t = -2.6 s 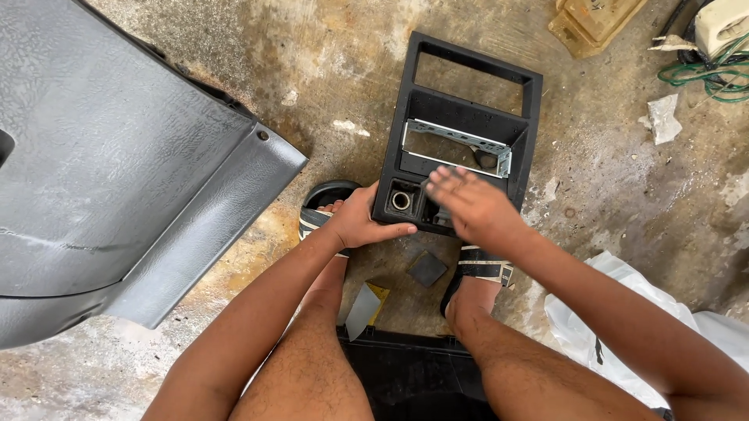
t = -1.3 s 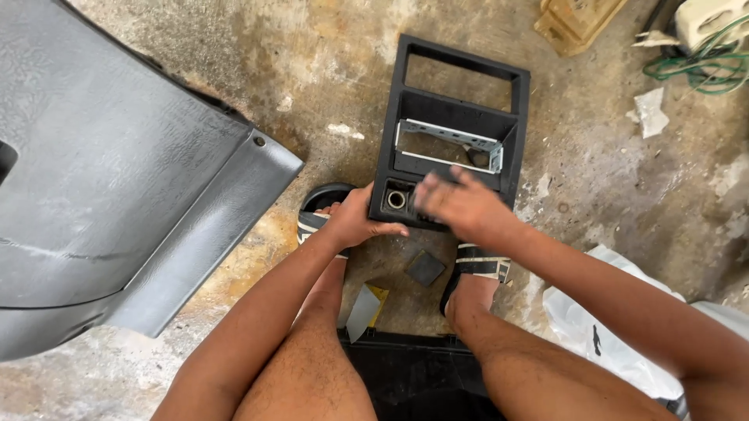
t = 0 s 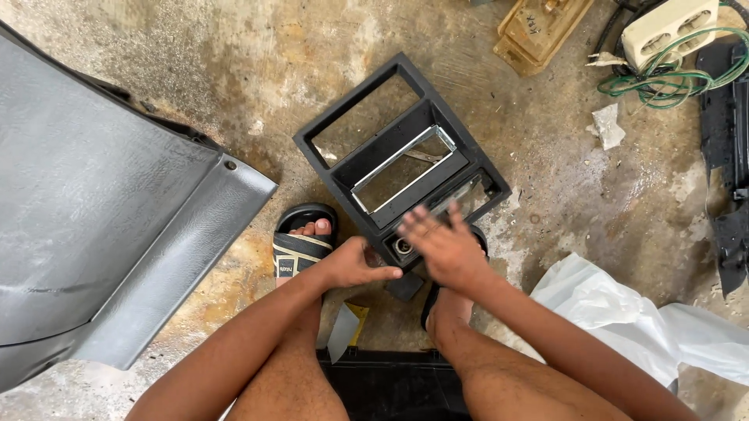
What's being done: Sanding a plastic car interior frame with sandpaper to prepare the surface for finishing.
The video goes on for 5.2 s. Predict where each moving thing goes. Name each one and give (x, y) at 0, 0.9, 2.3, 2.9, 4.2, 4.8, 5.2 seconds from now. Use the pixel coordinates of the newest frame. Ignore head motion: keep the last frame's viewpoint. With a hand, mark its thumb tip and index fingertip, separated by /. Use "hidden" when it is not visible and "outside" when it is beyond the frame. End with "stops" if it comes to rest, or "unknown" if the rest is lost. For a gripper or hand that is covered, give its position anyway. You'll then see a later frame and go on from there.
black plastic car console frame: (401, 164) (405, 161) (407, 167) (417, 171) stops
dark folded sandpaper piece: hidden hidden hidden hidden (461, 193) (419, 219) (403, 226)
left hand: (392, 274)/(393, 261) (397, 265)/(392, 260) (402, 268)/(397, 266) (402, 243)/(399, 252) (405, 245)/(405, 250) (408, 257)/(408, 251) (408, 257)/(407, 251)
right hand: (422, 244)/(394, 226) (418, 241)/(397, 221) (429, 214)/(421, 200) (439, 208)/(434, 200) (464, 201)/(464, 195) (419, 237)/(410, 226) (406, 237)/(405, 229)

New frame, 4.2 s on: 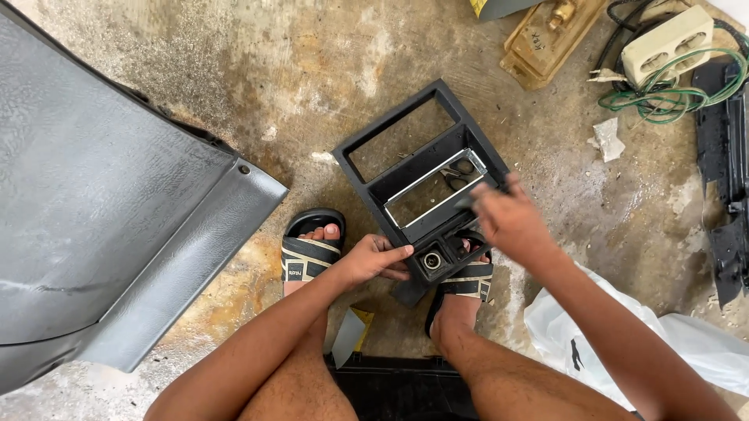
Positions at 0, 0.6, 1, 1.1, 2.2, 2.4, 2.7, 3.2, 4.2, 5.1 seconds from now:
black plastic car console frame: (431, 185) (432, 184) (431, 180) (434, 183) (430, 179) (433, 181) (435, 182) (432, 179) (391, 141) (405, 172)
dark folded sandpaper piece: (469, 201) (428, 226) (413, 232) (414, 233) (471, 199) (429, 235) (453, 224) (469, 217) (505, 201) (420, 245)
left hand: (414, 251)/(414, 256) (416, 263)/(416, 257) (416, 263)/(415, 257) (415, 264)/(414, 259) (412, 258)/(410, 256) (408, 261)/(406, 261) (414, 258)/(411, 256) (414, 256)/(413, 256) (327, 168)/(324, 120) (375, 224)/(381, 252)
right hand: (472, 209)/(472, 203) (427, 243)/(419, 233) (415, 244)/(414, 236) (412, 243)/(413, 237) (477, 209)/(474, 200) (433, 247)/(427, 241) (456, 241)/(448, 223) (478, 232)/(476, 209) (507, 205)/(490, 191) (430, 252)/(423, 245)

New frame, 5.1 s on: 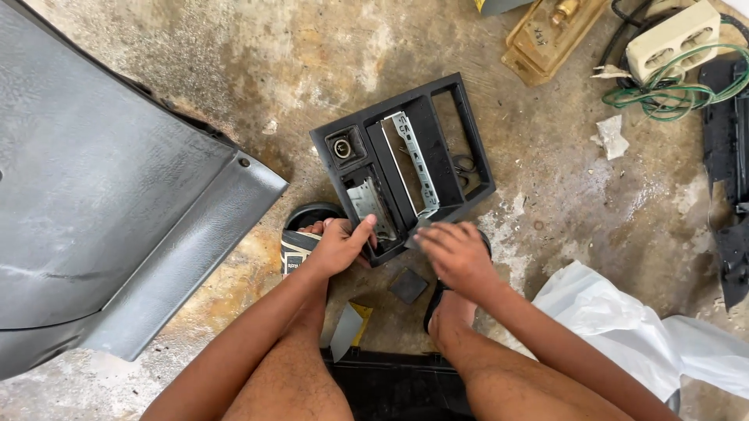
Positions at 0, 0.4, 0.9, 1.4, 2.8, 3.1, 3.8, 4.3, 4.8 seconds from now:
black plastic car console frame: (404, 165) (416, 167) stops
dark folded sandpaper piece: (418, 239) (460, 221) (459, 224) (444, 236) (551, 196) (434, 280) (446, 234) (464, 222) (461, 218)
left hand: (373, 217)/(379, 246) (399, 232)/(402, 258) (400, 229)/(405, 252) (402, 229)/(410, 250) stops
right hand: (428, 246)/(421, 239) (468, 232)/(458, 221) (456, 234)/(443, 225) (457, 247)/(438, 238) (556, 198)/(550, 184) (442, 278)/(428, 267) (435, 228)/(455, 236) (449, 209)/(461, 222) (453, 213)/(465, 227)

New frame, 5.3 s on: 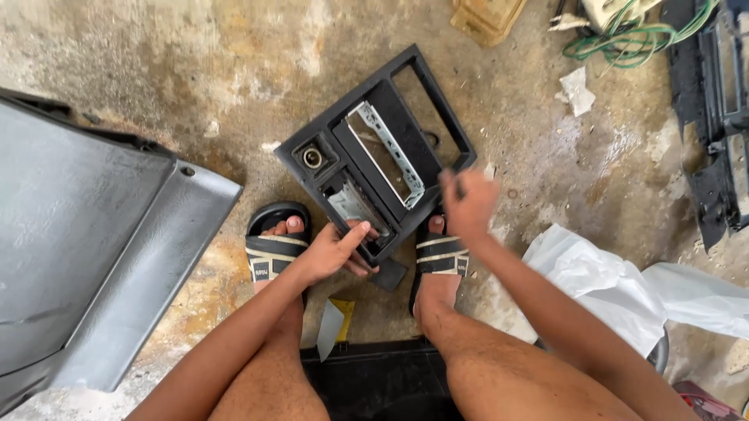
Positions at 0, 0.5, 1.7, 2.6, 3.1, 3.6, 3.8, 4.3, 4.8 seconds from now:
dark folded sandpaper piece: (454, 186) (405, 224) (392, 242) (376, 245) (366, 247) (369, 246) (369, 239) (374, 242) (370, 237)
left hand: (370, 223)/(380, 239) (370, 225)/(379, 240) (369, 226)/(375, 239) (369, 231)/(373, 243) (352, 201)/(360, 230) (344, 202)/(355, 245) (350, 202)/(362, 244) (342, 198)/(356, 240) (347, 204)/(355, 237)
right hand: (442, 175)/(453, 189) (402, 222)/(423, 232) (385, 238)/(407, 237) (347, 272)/(376, 261) (340, 245)/(370, 243) (349, 256)/(377, 243) (343, 246)/(379, 236) (351, 252)/(383, 242) (349, 246)/(372, 233)

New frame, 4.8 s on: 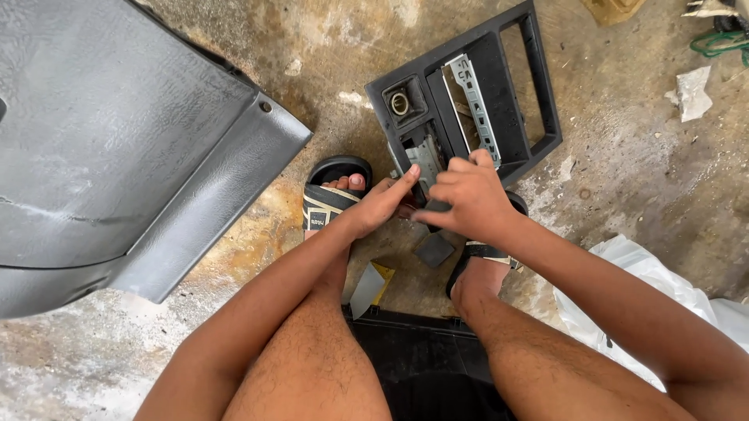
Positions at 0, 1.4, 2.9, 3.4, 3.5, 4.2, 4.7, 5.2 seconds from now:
black plastic car console frame: (466, 112) (469, 122) stops
dark folded sandpaper piece: (437, 207) (437, 225) (440, 232) (440, 222) (439, 228) (435, 222) (443, 225) (458, 217)
left hand: (419, 168)/(417, 204) (426, 194)/(409, 217) (433, 190)/(399, 215) stops
right hand: (412, 212)/(438, 204) (431, 229)/(437, 220) (431, 238)/(433, 229) (430, 227)/(439, 221) (432, 235)/(437, 227) (431, 225)/(443, 223) (436, 230)/(442, 224) (438, 227)/(459, 224)

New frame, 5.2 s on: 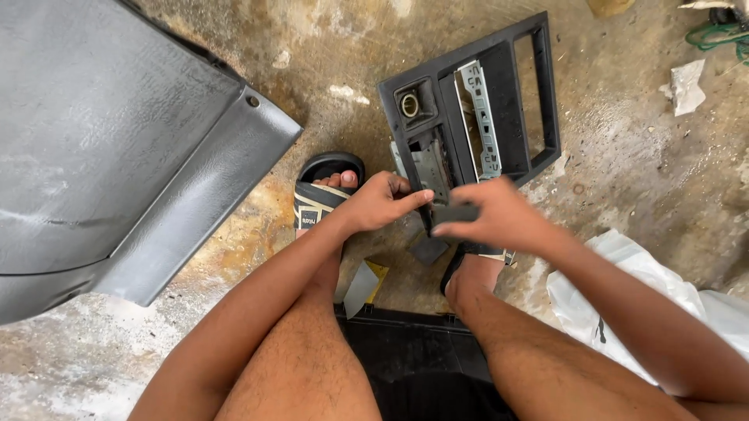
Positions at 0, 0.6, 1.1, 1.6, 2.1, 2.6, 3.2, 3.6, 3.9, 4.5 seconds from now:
black plastic car console frame: (470, 119) (468, 125) (468, 120) (467, 123) (478, 142) (485, 150) stops
dark folded sandpaper piece: (454, 215) (523, 177) (479, 191) (457, 167) (463, 146) (497, 146) (463, 198) (467, 200) (466, 194) hidden
left hand: (430, 191)/(394, 214) (436, 225)/(426, 211) (437, 220)/(431, 209) (437, 219)/(435, 210) (429, 220)/(430, 217) stops
right hand: (434, 225)/(455, 222) (511, 182)/(513, 172) (466, 194)/(470, 195) (450, 185)/(457, 182) (457, 159)/(464, 161) (484, 144)/(478, 140) (470, 190)/(451, 189) (470, 192)/(457, 186) (469, 192)/(461, 185) (462, 209)/(460, 207)

